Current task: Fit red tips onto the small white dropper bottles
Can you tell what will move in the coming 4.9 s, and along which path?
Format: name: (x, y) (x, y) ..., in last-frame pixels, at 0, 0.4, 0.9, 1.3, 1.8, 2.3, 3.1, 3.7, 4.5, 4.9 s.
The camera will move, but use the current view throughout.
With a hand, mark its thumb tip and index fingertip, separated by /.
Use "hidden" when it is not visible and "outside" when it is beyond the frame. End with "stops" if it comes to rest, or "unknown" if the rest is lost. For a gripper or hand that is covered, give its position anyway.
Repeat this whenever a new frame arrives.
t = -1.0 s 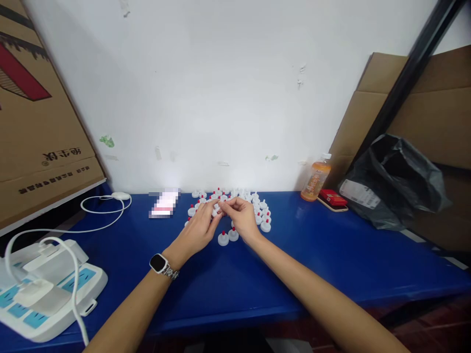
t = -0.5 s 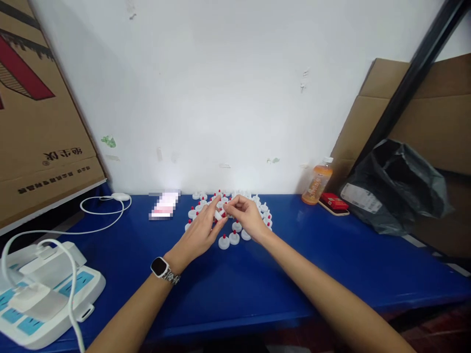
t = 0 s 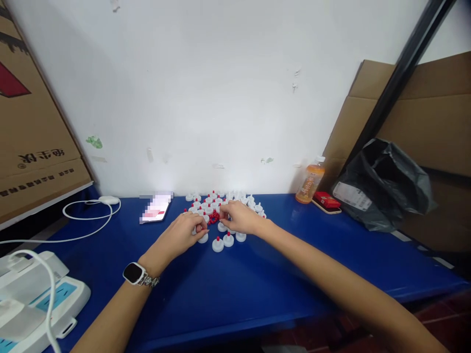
white dropper cap: hidden (194, 198) (196, 194) (201, 212) (196, 215) (204, 214) (208, 211) (209, 212) (205, 210) (199, 190)
white dropper cap with red tip: (228, 240) (228, 240) (228, 240) (228, 240) (220, 237) stops
left hand: (207, 229)/(204, 233) (201, 220)/(199, 224) (192, 212)/(192, 217) (206, 217)/(206, 207) (202, 218)/(203, 210) (209, 219)/(211, 209) (214, 216)/(213, 205) (214, 217)/(215, 202) (212, 214)/(210, 197) (205, 225)/(200, 224)
right hand: (224, 219)/(224, 221) (209, 199)/(210, 200) (198, 191)/(198, 193) (210, 206)/(208, 204) (211, 221)/(213, 221) (213, 205)/(212, 207) (213, 203)/(218, 207) (212, 206)/(220, 212) (207, 203)/(215, 206) (201, 186)/(200, 186)

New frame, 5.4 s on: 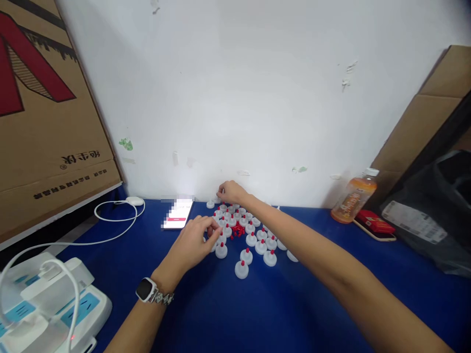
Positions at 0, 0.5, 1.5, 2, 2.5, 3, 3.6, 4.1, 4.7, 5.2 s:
white dropper cap: (217, 199) (217, 200) (226, 229) (229, 228) (236, 232) (238, 229) (238, 232) (228, 235) hidden hidden
white dropper cap: (210, 204) (210, 204) (210, 204) (210, 204) (210, 204) (210, 204) (210, 204) (210, 204) (211, 204) (225, 225)
left hand: (222, 230)/(218, 236) (217, 225)/(214, 231) (231, 232)/(230, 227) (233, 233)/(234, 223) (241, 239)/(243, 224) (242, 236)/(240, 214) (238, 244)/(234, 227) (217, 238)/(221, 239) (207, 224)/(209, 215) (230, 232)/(229, 221)
right hand: (220, 196)/(220, 197) (216, 191)/(218, 188) (243, 233)/(242, 233) (241, 219)/(241, 221) (244, 225)/(245, 225) (241, 221)/(244, 228) (241, 227)/(244, 225) (229, 224)/(231, 226) (214, 201)/(214, 201) (239, 224)/(241, 229)

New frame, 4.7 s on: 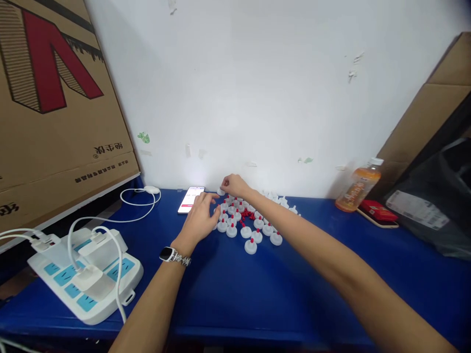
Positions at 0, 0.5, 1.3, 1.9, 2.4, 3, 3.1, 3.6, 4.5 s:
white dropper cap: (221, 191) (237, 206) (242, 212) (248, 212) (245, 210) (240, 187) (237, 188) (236, 190) hidden
small red tip: hidden hidden (249, 197) (253, 201) (246, 190) (240, 181) (237, 182) (237, 183) hidden
white dropper cap with red tip: (251, 247) (251, 247) (251, 247) (251, 247) (251, 247) (251, 247) (251, 247) (251, 247) (259, 236)
left hand: (219, 207)/(221, 199) (241, 212)/(239, 204) (245, 216)/(245, 212) (251, 217)/(249, 213) (249, 214)/(248, 208) (248, 220)/(243, 217) (251, 226)/(246, 224) (247, 227)/(245, 229) (266, 239)/(267, 227)
right hand: (224, 189)/(224, 189) (248, 206)/(250, 212) (250, 201)/(248, 200) (253, 200)/(255, 205) (252, 204)/(252, 210) (243, 181)/(240, 182) (239, 184)/(236, 185) (240, 188)/(236, 188) (266, 228)/(262, 218)

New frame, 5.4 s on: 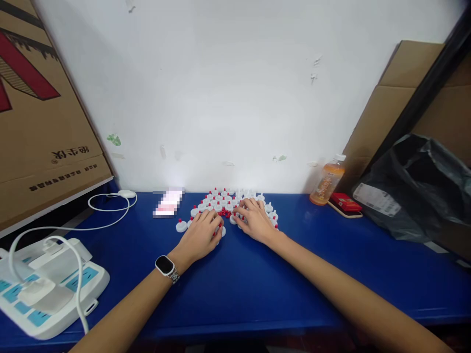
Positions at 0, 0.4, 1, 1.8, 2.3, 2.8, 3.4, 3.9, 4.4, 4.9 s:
white dropper cap with red tip: (222, 231) (209, 230) hidden hidden hidden hidden hidden hidden hidden hidden
left hand: (221, 228)/(222, 228) (207, 225)/(211, 225) (209, 211)/(210, 210) (216, 203)/(213, 202) (201, 220)/(199, 204) (211, 208)/(213, 199) (185, 214)/(189, 207) (192, 220)/(190, 215) (197, 221)/(193, 212) (206, 216)/(201, 216)
right hand: (236, 217)/(235, 214) (242, 213)/(239, 209) (236, 206)/(234, 203) (224, 213)/(222, 209) (232, 214)/(227, 207) (224, 207)/(222, 205) (207, 202)/(211, 204) (209, 202)/(209, 203) (207, 202)/(207, 199) (216, 200)/(214, 200)

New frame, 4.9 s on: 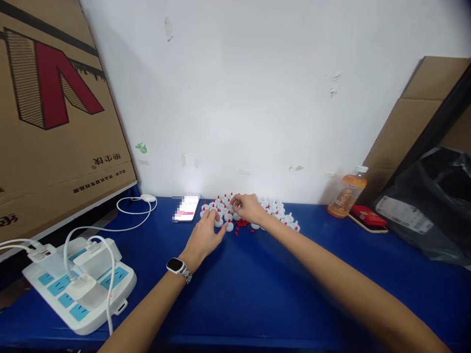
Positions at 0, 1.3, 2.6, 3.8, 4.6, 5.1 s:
white dropper cap: hidden (325, 247) (267, 239) (267, 249) (247, 249) (219, 227)
small red tip: hidden hidden (259, 220) (252, 231) (244, 226) (220, 216)
left hand: (226, 222)/(221, 221) (286, 246)/(284, 237) (248, 236)/(249, 234) (252, 242)/(249, 244) (245, 239)/(243, 232) (229, 242)/(221, 251)
right hand: (234, 207)/(232, 206) (292, 240)/(288, 238) (261, 226)/(256, 223) (251, 228)/(254, 232) (240, 227)/(246, 227) (221, 219)/(218, 217)

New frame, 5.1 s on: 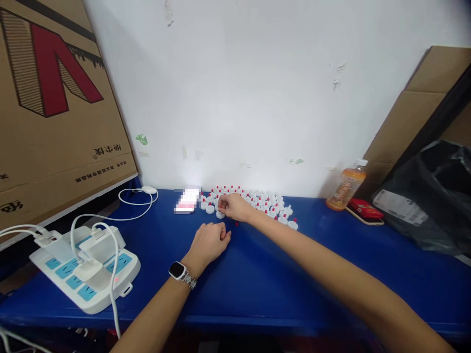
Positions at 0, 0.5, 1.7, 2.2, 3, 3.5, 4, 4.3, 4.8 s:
white dropper cap: (220, 214) (239, 208) (239, 208) (239, 208) (239, 208) hidden hidden hidden hidden
white dropper cap: hidden (276, 204) (237, 207) (226, 222) (239, 223) (240, 221) (252, 195) (253, 196) (246, 193)
small red tip: (220, 207) (230, 202) hidden hidden hidden hidden hidden hidden hidden
small red tip: hidden hidden hidden (238, 223) (241, 215) (243, 213) hidden hidden hidden
left hand: (229, 231)/(221, 240) (252, 223)/(244, 230) (244, 211)/(242, 203) (235, 222)/(230, 226) (245, 226)/(243, 227) (247, 222)/(245, 221) (244, 215)/(242, 219) (244, 214)/(241, 219) (241, 214)/(238, 222)
right hand: (221, 210)/(219, 208) (274, 198)/(271, 199) (245, 199)/(243, 202) (241, 223)/(241, 225) (241, 214)/(244, 219) (244, 212)/(248, 215) (256, 191)/(253, 191) (254, 193)/(253, 192) (247, 187)/(247, 187)

